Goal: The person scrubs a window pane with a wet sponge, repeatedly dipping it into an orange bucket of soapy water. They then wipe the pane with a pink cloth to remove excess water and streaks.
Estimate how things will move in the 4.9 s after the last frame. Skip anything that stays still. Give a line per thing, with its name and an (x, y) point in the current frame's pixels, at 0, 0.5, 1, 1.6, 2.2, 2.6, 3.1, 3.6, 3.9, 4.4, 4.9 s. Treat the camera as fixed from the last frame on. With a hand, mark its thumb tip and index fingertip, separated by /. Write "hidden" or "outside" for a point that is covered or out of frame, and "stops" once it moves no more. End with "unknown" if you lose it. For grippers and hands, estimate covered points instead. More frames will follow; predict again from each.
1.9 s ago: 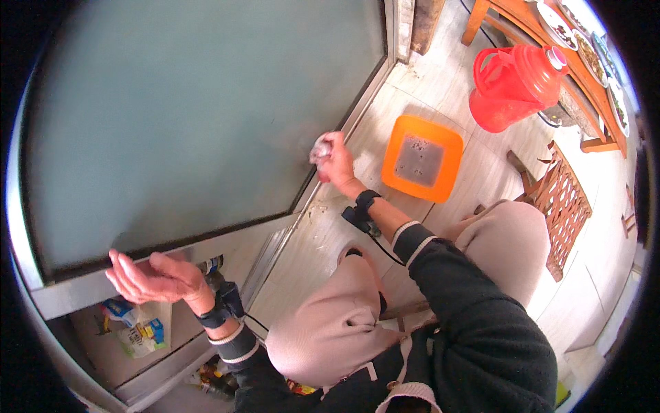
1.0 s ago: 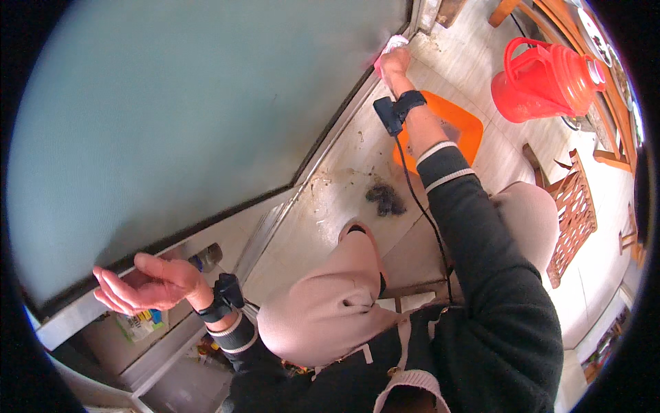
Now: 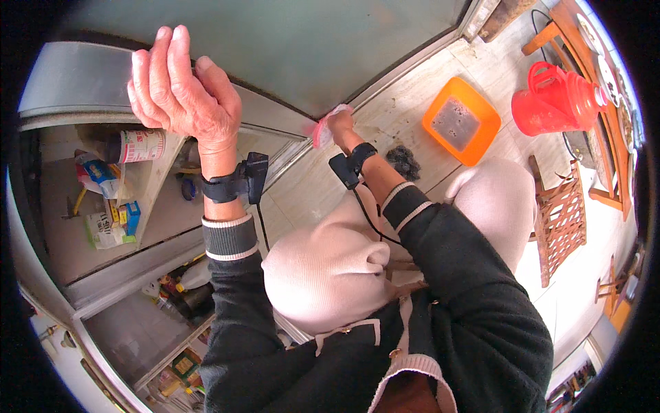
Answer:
pink and white cloth: (328, 126) (334, 130) (354, 131) (345, 136) (107, 106) (268, 99) (254, 70) (316, 141) (304, 149) (373, 80) (343, 104)
left hand: (195, 59)/(182, 28) (223, 110)/(210, 83) (338, 142)/(344, 145) (341, 134)/(351, 127) (153, 103)/(123, 96) (287, 119)/(281, 104) (242, 106)/(239, 85) (312, 146)/(315, 136) (299, 164)/(300, 147) (371, 96)/(380, 82) (339, 116)/(346, 107)
right hand: (327, 114)/(329, 112) (345, 128)/(331, 118) (369, 132)/(352, 119) (367, 153)/(349, 140) (385, 120)/(369, 110) (481, 186)/(461, 167) (511, 220)/(491, 201) (522, 201)/(508, 177) (532, 136)/(515, 116) (528, 39)/(507, 23) outside

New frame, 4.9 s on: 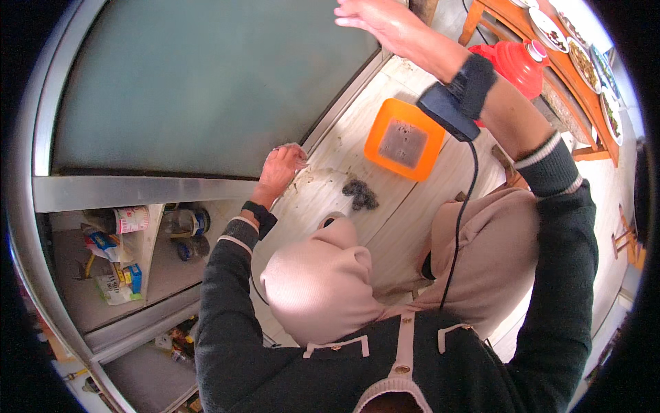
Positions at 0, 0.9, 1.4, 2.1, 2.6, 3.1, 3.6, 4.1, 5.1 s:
pink and white cloth: (294, 155) (261, 201) (347, 81) (345, 91) (309, 142) (269, 197) (246, 238) (268, 259) (272, 267)
green frosted glass sliding door: (206, 83) (206, 83) (206, 83) (206, 83) (206, 83) (188, 159) (185, 191) (188, 210) (160, 259)
left hand: (292, 167)/(297, 157) (258, 208)/(264, 197) (368, 102)/(366, 99) (354, 103)/(354, 97) (313, 157)/(312, 152) (276, 210)/(276, 205) (257, 243)/(255, 238) (270, 259)/(269, 253) (260, 267)/(264, 259)
right hand: (339, 6)/outside outside outside (330, 2)/outside outside outside outside (302, 23)/(298, 1) (212, 181)/(191, 148)

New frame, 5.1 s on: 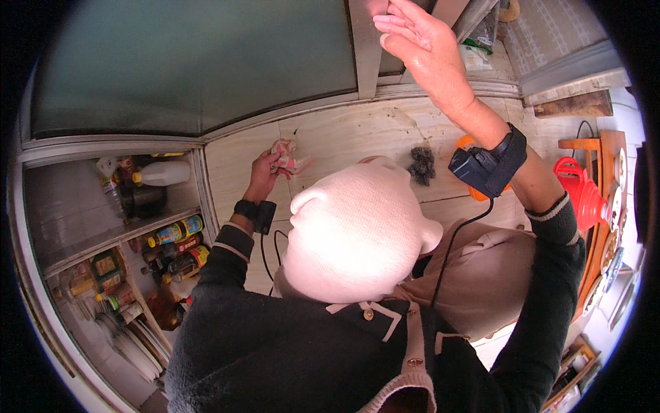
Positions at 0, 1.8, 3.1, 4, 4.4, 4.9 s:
pink and white cloth: (288, 159) (340, 120) outside outside outside (398, 5)
green frosted glass sliding door: (196, 62) (181, 28) stops
grey frosted glass sliding door: (394, 60) outside stops
left hand: (276, 151)/(285, 146) (352, 121)/(351, 108) outside outside unknown
right hand: (386, 38)/outside (599, 253)/(615, 212) (585, 241)/(593, 202) (571, 229)/(576, 190) (561, 218)/(565, 179) (550, 210)/(553, 170)

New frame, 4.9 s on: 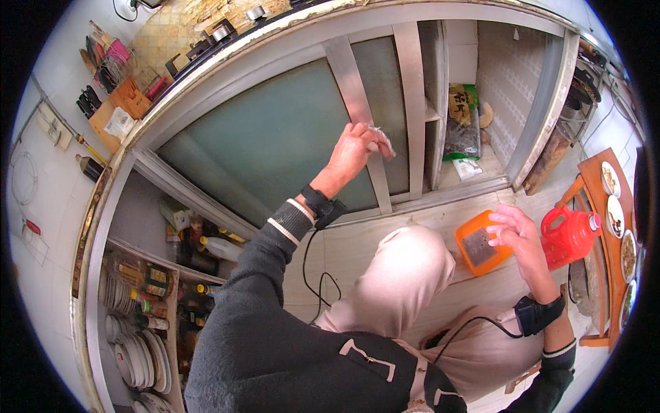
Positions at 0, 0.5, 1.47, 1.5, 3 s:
pink and white cloth: (377, 141) (484, 183) (493, 185) (494, 188) (343, 39)
left hand: (370, 146)/(383, 137) (468, 182)/(482, 170) (476, 174)/(476, 173) (476, 179)/(476, 176) (344, 70)/(347, 46)
right hand: (502, 231)/(498, 206) (495, 192)/(492, 163) (509, 166)/(497, 168) (509, 166)/(497, 168) (463, 169)/(464, 149)

